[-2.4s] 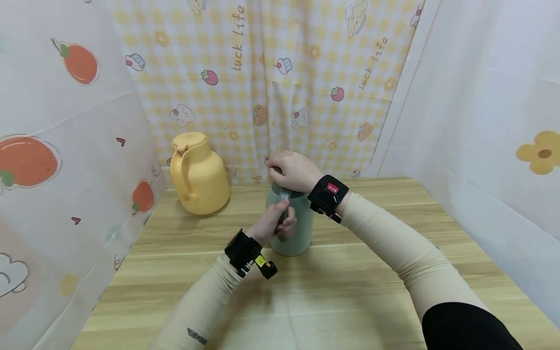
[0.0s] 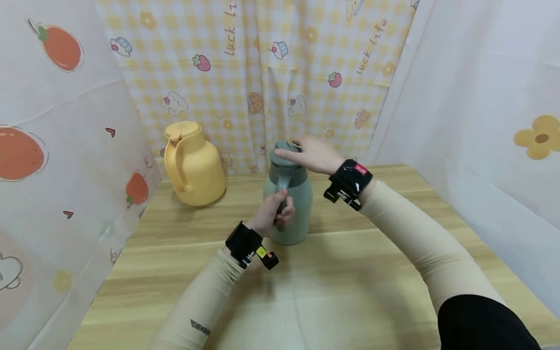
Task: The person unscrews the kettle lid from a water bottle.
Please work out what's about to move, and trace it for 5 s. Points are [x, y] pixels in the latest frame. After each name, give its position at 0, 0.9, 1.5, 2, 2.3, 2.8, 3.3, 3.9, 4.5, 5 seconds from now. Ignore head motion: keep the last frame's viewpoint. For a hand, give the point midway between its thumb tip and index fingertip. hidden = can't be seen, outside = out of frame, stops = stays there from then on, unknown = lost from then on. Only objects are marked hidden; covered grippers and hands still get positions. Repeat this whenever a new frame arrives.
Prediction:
gray-green kettle lid with white stopper: [285, 155] [285, 154] [291, 155] [292, 160] [291, 163] [293, 163] [295, 162] stops
left hand: [280, 203] [282, 202] [264, 163] [296, 166] [299, 168] [299, 167] [301, 166] [304, 163] [307, 162] [308, 159]
right hand: [282, 154] [281, 150] [287, 199] [272, 218] [272, 219] [272, 220] [272, 218] stops

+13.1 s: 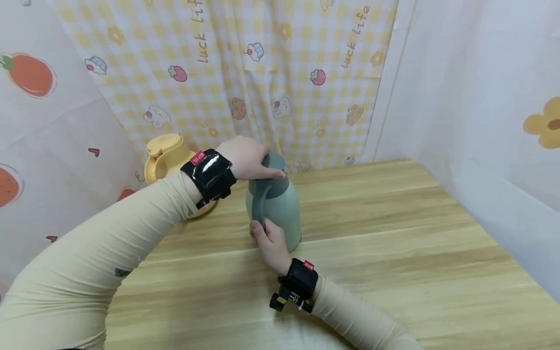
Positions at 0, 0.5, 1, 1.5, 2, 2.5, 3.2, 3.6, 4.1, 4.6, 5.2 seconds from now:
left hand: [269, 171] [271, 164] [275, 173] [277, 171] [280, 169] [281, 166] [277, 169] [276, 169] [274, 166] [241, 167] [256, 208]
right hand: [249, 230] [248, 231] [247, 229] [248, 228] [249, 228] [249, 229] [249, 229] [249, 229] [247, 230] [246, 229] [264, 156]

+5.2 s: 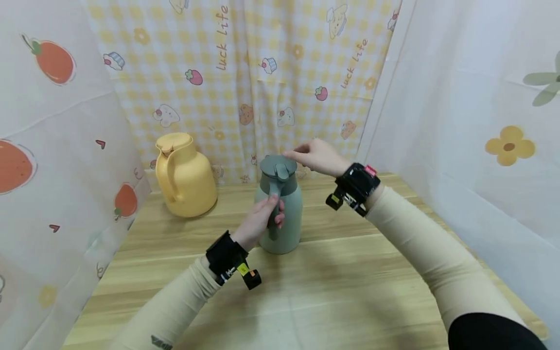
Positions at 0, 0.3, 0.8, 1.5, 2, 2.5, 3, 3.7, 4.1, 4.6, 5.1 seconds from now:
right hand: [285, 156] [268, 166] [264, 167] [269, 170] [263, 170] [263, 167] [263, 169] stops

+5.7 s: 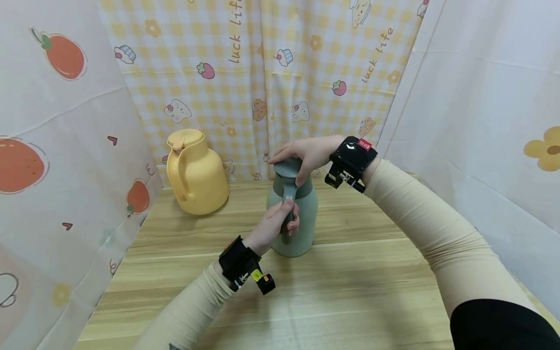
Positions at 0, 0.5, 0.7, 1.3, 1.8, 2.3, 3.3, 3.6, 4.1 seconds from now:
gray-green kettle lid with white stopper: [289, 167] [295, 154] [299, 149] [348, 159] [340, 207] [341, 222] [341, 231] stops
right hand: [279, 172] [283, 153] [289, 140] [353, 141] [347, 200] [342, 221] [352, 245] [354, 247] [349, 237]

